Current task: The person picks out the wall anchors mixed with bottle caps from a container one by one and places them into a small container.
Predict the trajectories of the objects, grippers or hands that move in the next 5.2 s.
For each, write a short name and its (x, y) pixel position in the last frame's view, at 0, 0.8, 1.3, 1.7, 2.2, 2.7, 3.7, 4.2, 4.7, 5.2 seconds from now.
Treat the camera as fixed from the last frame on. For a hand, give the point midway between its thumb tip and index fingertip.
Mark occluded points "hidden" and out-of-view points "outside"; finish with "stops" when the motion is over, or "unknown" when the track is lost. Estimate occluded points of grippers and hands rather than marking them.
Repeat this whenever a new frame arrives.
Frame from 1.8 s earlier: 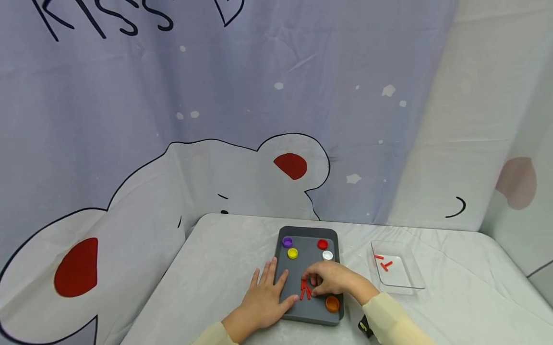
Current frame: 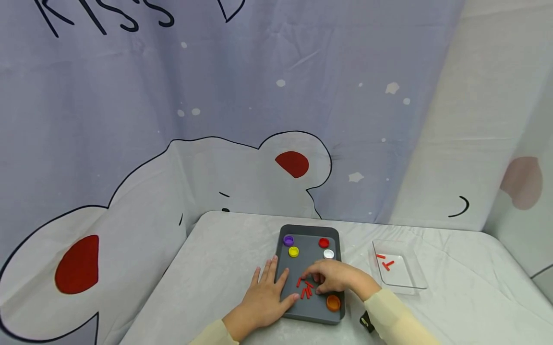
red wall anchor: (308, 284) (309, 284) (311, 283) (313, 277) (330, 267) (361, 262) (398, 261) (397, 270) stops
right hand: (306, 283) (307, 284) (309, 284) (310, 277) (326, 267) (356, 262) (394, 262) (388, 258) (360, 260) (333, 266)

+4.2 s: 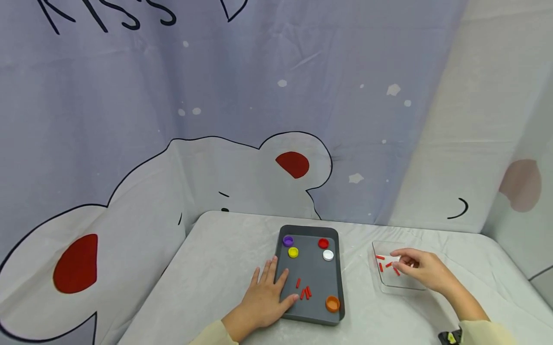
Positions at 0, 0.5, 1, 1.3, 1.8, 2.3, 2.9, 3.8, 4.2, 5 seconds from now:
red wall anchor: (309, 290) (309, 290) (309, 290) (309, 290) (309, 290) (309, 290) (309, 290) (309, 290) (309, 285) (354, 263)
right hand: (388, 259) (360, 261) (333, 267) (323, 271) (310, 279) (305, 288) (305, 290) (306, 288) (307, 283) (349, 264)

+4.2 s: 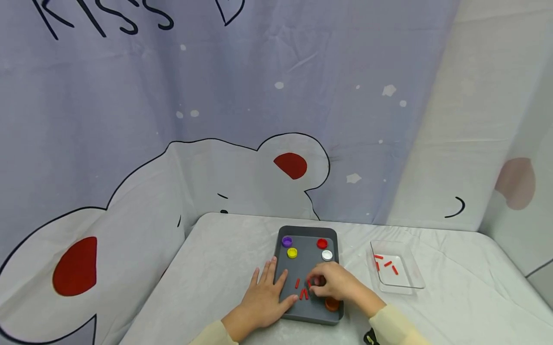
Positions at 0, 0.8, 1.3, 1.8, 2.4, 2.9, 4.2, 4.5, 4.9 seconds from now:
red wall anchor: (308, 285) (353, 262) (386, 260) (395, 262) hidden hidden (384, 271) stops
right hand: (306, 283) (347, 263) (382, 261) (392, 263) (375, 260) (341, 263) (301, 285) (299, 291) (301, 294)

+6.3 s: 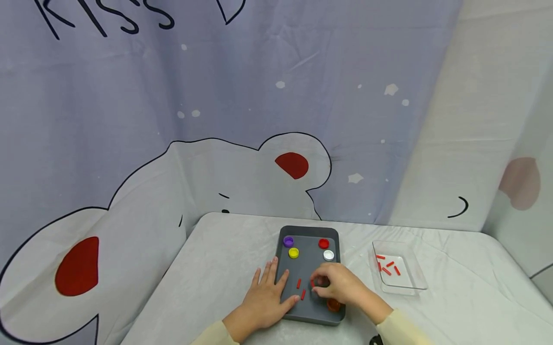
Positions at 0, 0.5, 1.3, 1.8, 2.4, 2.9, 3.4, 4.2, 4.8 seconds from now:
red wall anchor: (313, 284) (343, 266) (388, 260) (403, 261) (410, 262) (405, 276) stops
right hand: (309, 283) (339, 267) (384, 261) (398, 261) (405, 262) (399, 258) (366, 260) (324, 271) (307, 280)

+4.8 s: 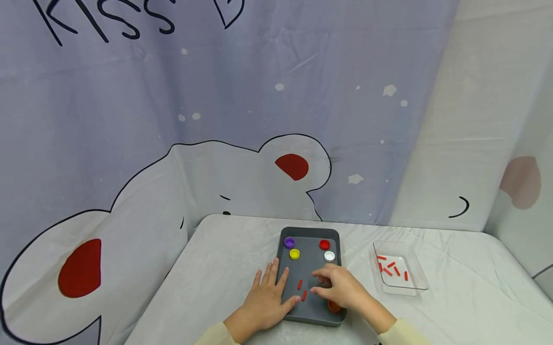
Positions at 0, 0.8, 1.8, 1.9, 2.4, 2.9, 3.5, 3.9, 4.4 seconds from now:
red wall anchor: (304, 296) (304, 296) (304, 293) (304, 293) (305, 291) (306, 290) (315, 283) (345, 270) (379, 263)
right hand: (308, 281) (300, 294) (302, 293) (302, 293) (303, 291) (302, 293) (311, 284) (341, 270) (375, 263)

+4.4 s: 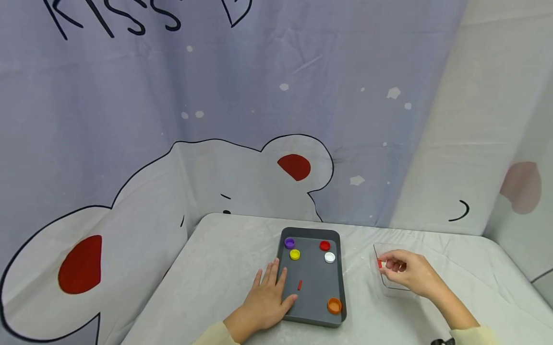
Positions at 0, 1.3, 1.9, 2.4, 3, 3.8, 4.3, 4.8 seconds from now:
red wall anchor: (380, 265) hidden (396, 285) stops
red wall anchor: (300, 285) (300, 285) (300, 285) (300, 285) (300, 285) (301, 283) (304, 281) (317, 273)
right hand: (376, 264) (343, 264) (313, 269) (301, 278) (295, 283) (297, 283) (302, 283) (313, 273)

